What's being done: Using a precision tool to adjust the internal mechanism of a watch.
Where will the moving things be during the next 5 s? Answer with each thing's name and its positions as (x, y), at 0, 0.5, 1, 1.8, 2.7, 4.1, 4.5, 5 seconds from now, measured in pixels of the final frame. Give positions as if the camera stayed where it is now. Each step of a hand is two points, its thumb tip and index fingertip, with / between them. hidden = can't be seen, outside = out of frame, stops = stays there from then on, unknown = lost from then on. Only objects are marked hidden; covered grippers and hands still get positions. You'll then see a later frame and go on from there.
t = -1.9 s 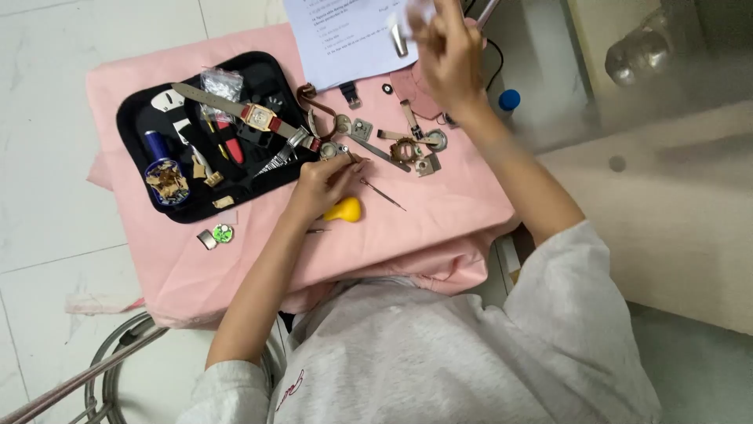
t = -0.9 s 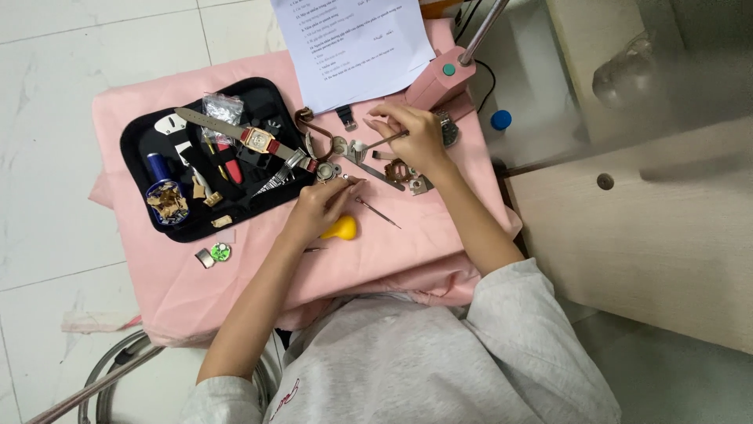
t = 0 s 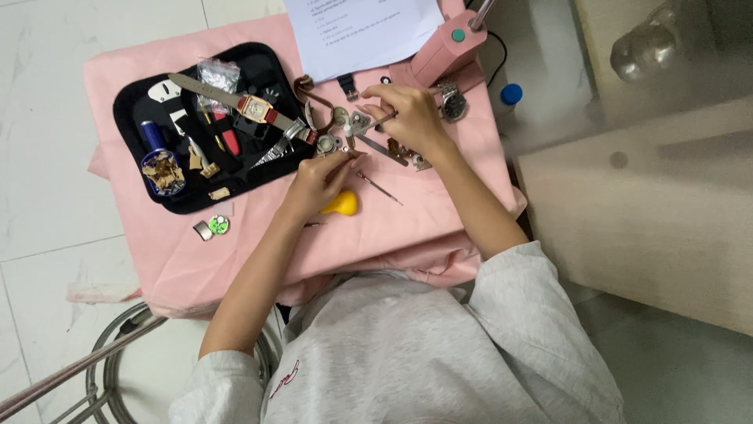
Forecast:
small watchmaker's hammer with white tip: (353, 135) (353, 136) (351, 135) (356, 119) (356, 112) (353, 129) (352, 136) (349, 136)
metal precision screwdriver: (346, 151) (345, 150) (344, 152) hidden hidden (371, 122) stops
left hand: (349, 166)/(353, 160) (345, 168)/(355, 154) (346, 169)/(353, 157) (345, 166)/(350, 163) (350, 150)/(357, 141) (352, 150)/(355, 138) stops
right hand: (366, 107)/(365, 98) (366, 106)/(362, 98) (364, 104)/(360, 95) (362, 114)/(363, 96) (362, 120)/(357, 114) (365, 127)/(361, 122) stops

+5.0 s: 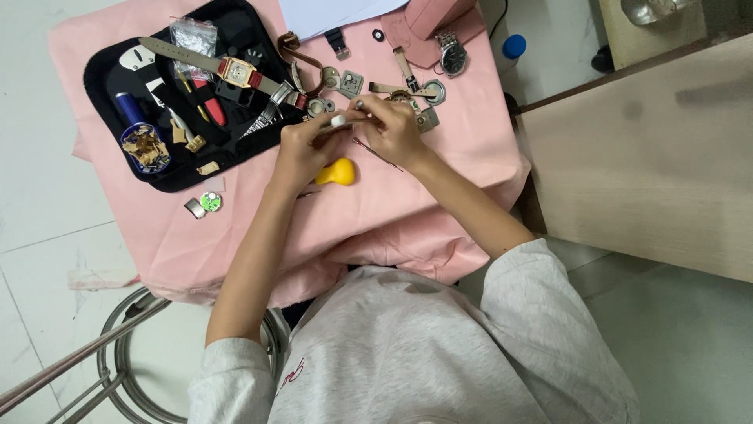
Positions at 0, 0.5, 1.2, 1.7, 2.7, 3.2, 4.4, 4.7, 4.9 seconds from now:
small watchmaker's hammer with white tip: (338, 120) (338, 110) (334, 161) (338, 112) (339, 128) (334, 149) (326, 173) (326, 171) (324, 166)
metal precision screwdriver: (358, 106) (358, 101) (348, 135) (358, 101) (359, 112) (352, 123) (339, 143) (338, 141) (336, 137)
left hand: (339, 137)/(341, 121) (343, 139)/(347, 127) (338, 145)/(344, 135) (335, 146)/(341, 132) (330, 150)/(336, 126) (343, 151)/(350, 135) (348, 150)/(344, 144) stops
right hand: (354, 112)/(351, 107) (357, 109)/(351, 108) (350, 132)/(339, 127) (353, 108)/(352, 113) (355, 116)/(353, 118) (350, 125)/(346, 123) (348, 139)/(335, 132) stops

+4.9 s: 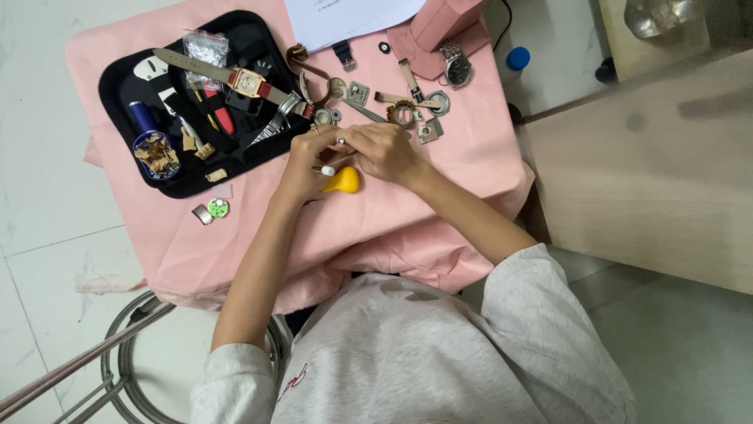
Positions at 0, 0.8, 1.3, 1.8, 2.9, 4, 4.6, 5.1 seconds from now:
small watchmaker's hammer with white tip: (328, 170) (331, 150) (333, 152) (339, 153) (340, 152) (360, 142) (365, 147) (367, 151)
metal precision screwdriver: (340, 141) (345, 126) (349, 128) (355, 126) (356, 126) (369, 121) (367, 124) (367, 127)
left hand: (353, 150)/(349, 148) (345, 150)/(350, 141) (341, 160)/(347, 144) (343, 160)/(346, 144) (342, 159)/(353, 144) (338, 155)/(351, 139) (341, 140)/(335, 124) (337, 138)/(335, 122)
right hand: (353, 142)/(337, 133) (352, 132)/(340, 126) (352, 132)/(344, 128) (354, 132)/(350, 128) (358, 133)/(355, 131) (362, 117)/(358, 120) (361, 122)/(358, 124) (360, 123)/(359, 128)

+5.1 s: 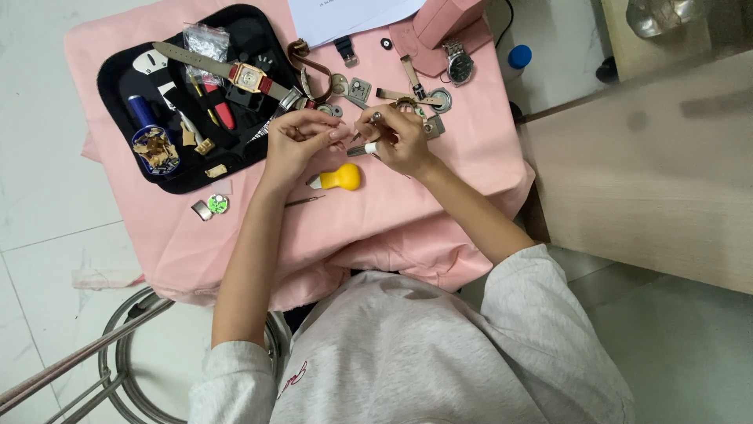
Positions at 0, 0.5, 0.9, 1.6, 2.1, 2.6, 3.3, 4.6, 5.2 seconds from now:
small watchmaker's hammer with white tip: (368, 148) (367, 143) (372, 139) (381, 133) (379, 133) (379, 136) (366, 146) (345, 156) (345, 163)
left hand: (338, 134)/(336, 119) (333, 125)/(336, 114) (335, 127)/(336, 117) (337, 136)/(339, 112) (342, 135)/(345, 117) (337, 120)/(344, 112) (331, 122)/(334, 106) (321, 112)/(318, 94) (332, 129)/(327, 91)
right hand: (362, 120)/(361, 125) (361, 115)/(361, 119) (366, 112)/(363, 118) (377, 104)/(374, 110) (376, 105)/(372, 109) (373, 106)/(372, 112) (360, 112)/(359, 115) (344, 133)/(348, 104) (340, 141)/(337, 125)

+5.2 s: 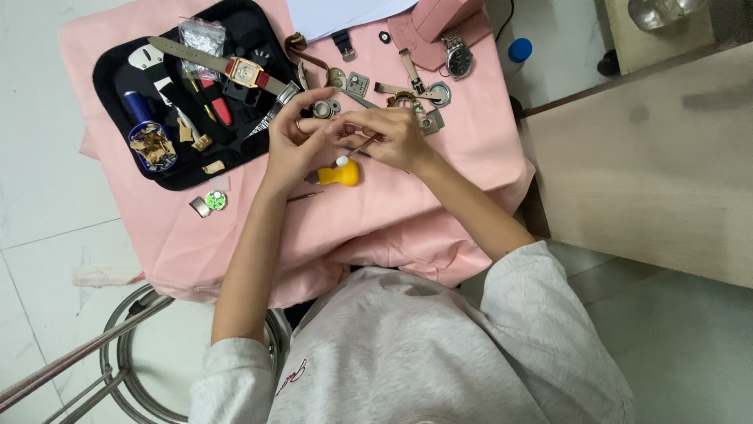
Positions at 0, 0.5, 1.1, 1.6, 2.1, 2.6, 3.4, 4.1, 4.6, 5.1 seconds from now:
left hand: (331, 126)/(325, 87) (330, 134)/(322, 84) (330, 133)/(323, 83) (339, 139)/(340, 129) (337, 139)/(340, 133) (331, 139)/(339, 133) (338, 144)/(337, 140) (327, 138)/(335, 138) (333, 136)/(339, 135) (326, 142)/(339, 131)

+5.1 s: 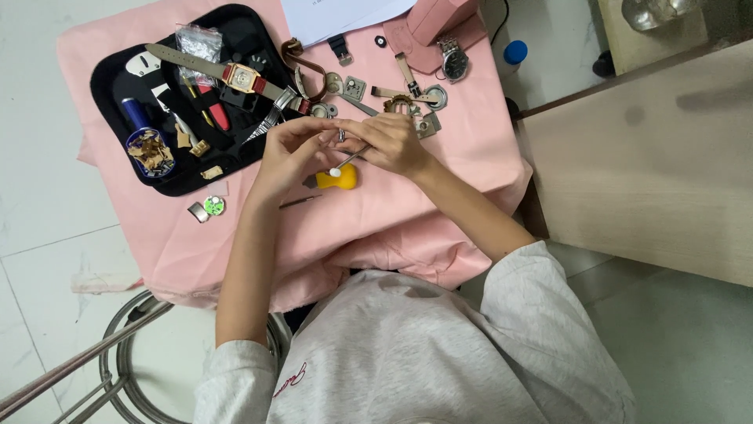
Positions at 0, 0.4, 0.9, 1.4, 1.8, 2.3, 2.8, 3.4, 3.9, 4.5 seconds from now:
left hand: (323, 145)/(336, 134) (327, 139)/(333, 128) (335, 147)/(338, 132) (339, 141)/(339, 131) (336, 136)/(340, 134) stops

